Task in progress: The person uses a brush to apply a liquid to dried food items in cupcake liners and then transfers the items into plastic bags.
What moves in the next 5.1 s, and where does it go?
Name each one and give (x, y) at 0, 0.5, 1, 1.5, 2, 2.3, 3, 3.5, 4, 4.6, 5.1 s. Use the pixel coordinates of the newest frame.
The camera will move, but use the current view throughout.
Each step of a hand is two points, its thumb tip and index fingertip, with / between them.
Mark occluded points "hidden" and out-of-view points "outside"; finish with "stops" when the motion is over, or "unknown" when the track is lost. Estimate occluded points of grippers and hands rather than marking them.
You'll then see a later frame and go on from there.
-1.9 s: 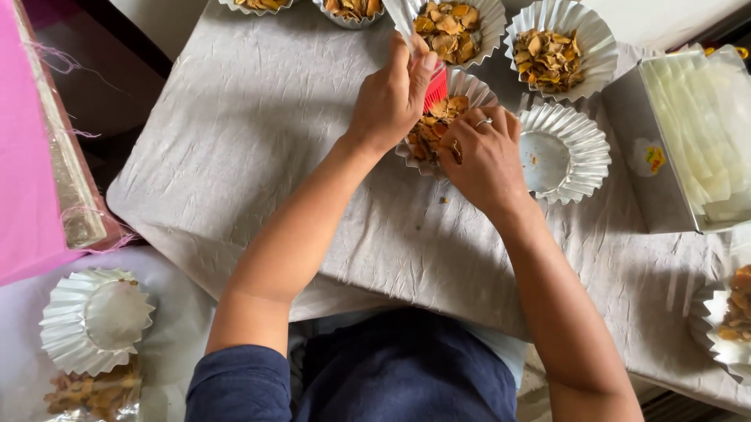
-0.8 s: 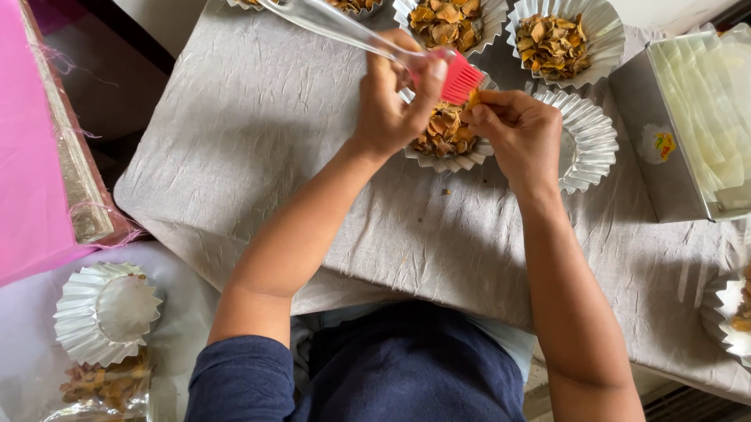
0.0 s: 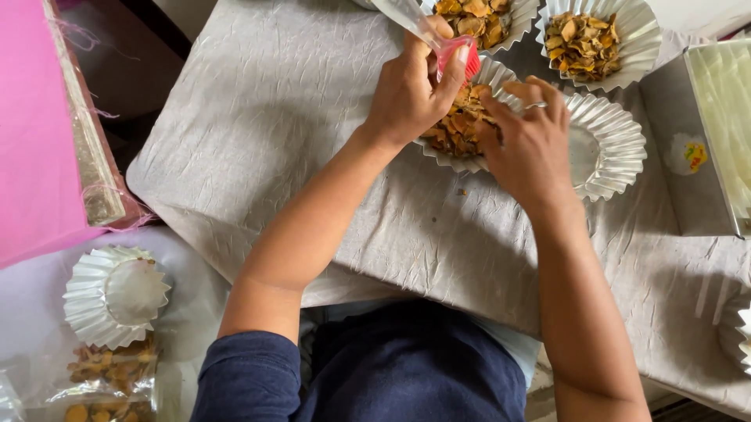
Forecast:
red silicone brush with clear handle: (420, 28) (437, 47) (421, 26) (422, 23) (394, 30) (447, 61) (411, 27) (444, 44) (420, 27) (429, 44) (417, 27)
oblong dried orange slice: hidden hidden hidden (490, 112) (503, 85) (522, 92) hidden hidden hidden hidden hidden
left hand: (463, 57)/(454, 39) (480, 78)/(470, 63) (457, 52)/(451, 37) (456, 51)/(447, 32) (456, 54)/(443, 43) (487, 85)/(485, 78) (459, 53)/(444, 38) (474, 73)/(472, 58) (457, 52)/(446, 38) (471, 66)/(461, 52) (451, 46)/(436, 32)
right hand: (482, 122)/(486, 99) (514, 99)/(513, 102) (529, 117)/(533, 97) (477, 107)/(486, 101) (517, 87)/(511, 82) (539, 89)/(532, 88) (476, 113)/(483, 110) (516, 113)/(533, 114) (482, 113)/(484, 89) (514, 85)/(511, 83) (506, 129)/(513, 111)

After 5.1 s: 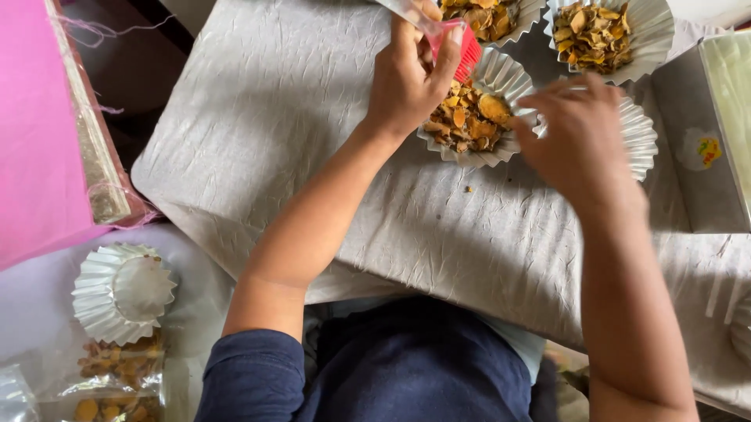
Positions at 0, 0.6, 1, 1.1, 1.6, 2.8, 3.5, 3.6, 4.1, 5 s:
red silicone brush with clear handle: (420, 20) (425, 21) (419, 22) (408, 28) (429, 22) (418, 55) (402, 26) (404, 24) (403, 37) (420, 27)
large round dried orange slice: (494, 109) (499, 117) (505, 96) (502, 98) (587, 137) (604, 148) stops
small dried brown slice: hidden hidden hidden hidden hidden hidden hidden (493, 122) (491, 96) hidden
left hand: (454, 38)/(440, 24) (462, 43)/(448, 30) (464, 45)/(449, 32) (471, 56)/(458, 44) (461, 43)/(449, 31) (485, 75)/(470, 62) (465, 48)/(446, 34) (466, 48)/(450, 35) (466, 57)/(452, 45) (468, 52)/(457, 40)
right hand: (511, 123)/(519, 104) (499, 136)/(493, 105) (527, 96)/(524, 79) (523, 99)/(524, 81) (603, 130)/(611, 112) (514, 92)/(508, 96) (538, 124)/(543, 103) (500, 139)/(494, 120) (498, 102)/(496, 104) (484, 127)/(484, 121)

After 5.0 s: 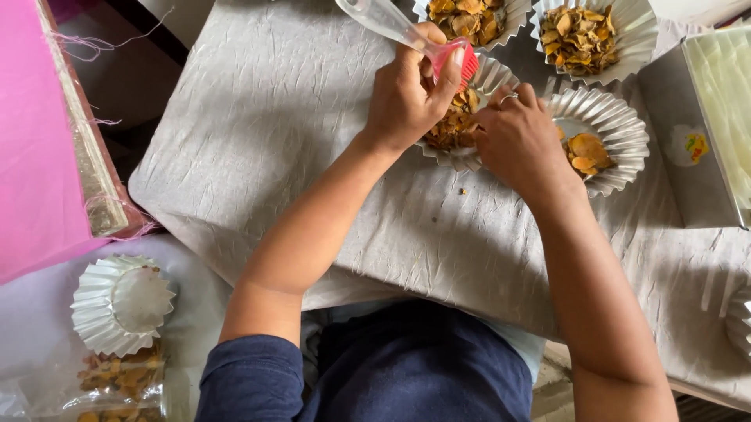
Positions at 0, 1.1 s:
right hand: (477, 131)/(477, 125) (483, 132)/(507, 126)

